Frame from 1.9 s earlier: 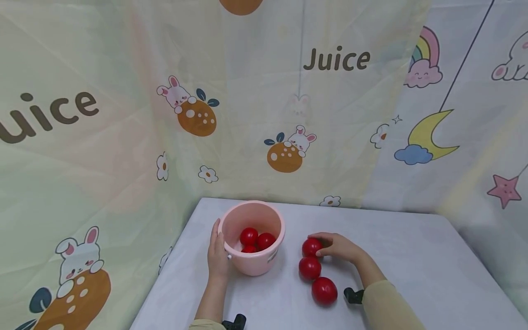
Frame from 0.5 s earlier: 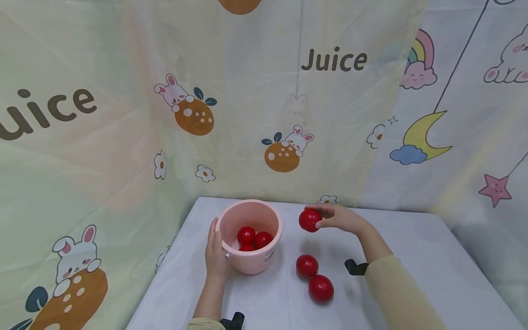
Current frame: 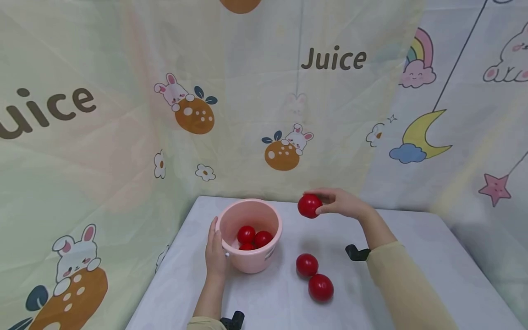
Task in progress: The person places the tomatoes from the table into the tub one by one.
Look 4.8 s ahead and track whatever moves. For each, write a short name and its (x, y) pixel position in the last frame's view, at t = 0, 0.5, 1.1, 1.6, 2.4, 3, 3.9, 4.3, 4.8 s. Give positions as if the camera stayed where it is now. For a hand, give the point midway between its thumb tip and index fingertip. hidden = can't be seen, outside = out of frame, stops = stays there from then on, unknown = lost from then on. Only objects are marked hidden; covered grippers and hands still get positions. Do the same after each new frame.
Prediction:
red tomato: (303, 210) (296, 200) (277, 201) (262, 205) (249, 214) (248, 221) (245, 233) stops

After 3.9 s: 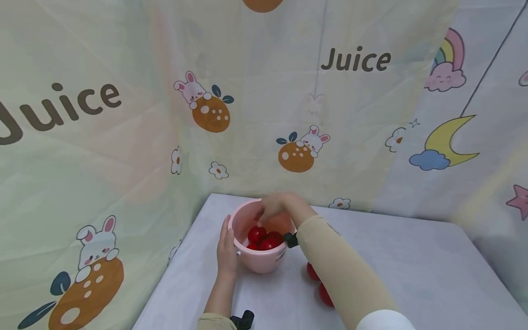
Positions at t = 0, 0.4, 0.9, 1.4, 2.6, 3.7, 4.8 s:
red tomato: (325, 294) (325, 294) (325, 294) (325, 294) (325, 294) (333, 293) (340, 284)
right hand: (259, 225) (256, 220) (274, 209) (300, 208) (334, 277) (335, 293) (345, 281)

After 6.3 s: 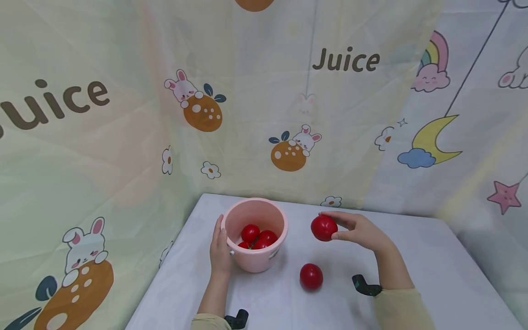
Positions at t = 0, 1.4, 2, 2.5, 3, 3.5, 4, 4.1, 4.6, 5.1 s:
red tomato: (323, 227) (284, 211) (270, 209) (263, 211) (258, 218) (259, 226) (264, 224) stops
right hand: (329, 227) (285, 210) (272, 207) (264, 210) (257, 218) (257, 226) (253, 221) (252, 221) (262, 212) (294, 219)

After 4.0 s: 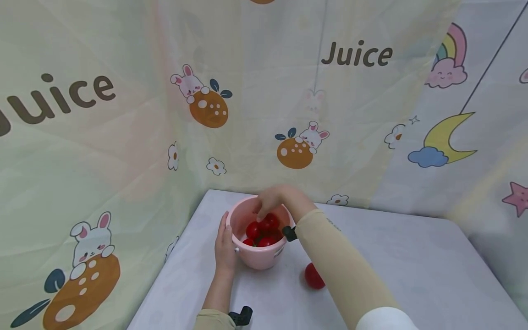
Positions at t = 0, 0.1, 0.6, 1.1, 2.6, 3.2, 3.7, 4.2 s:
red tomato: (314, 276) (314, 276) (314, 276) (314, 276) (316, 274) (316, 271) (317, 253) (320, 230)
right hand: (258, 219) (258, 219) (267, 210) (299, 218) (313, 273) (313, 268) (315, 251) (318, 229)

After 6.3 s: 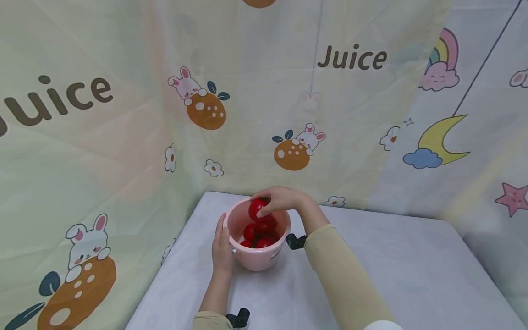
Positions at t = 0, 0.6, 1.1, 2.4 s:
red tomato: (260, 210) (256, 218) (242, 231) (242, 231)
right hand: (256, 211) (253, 221) (254, 223) (299, 227)

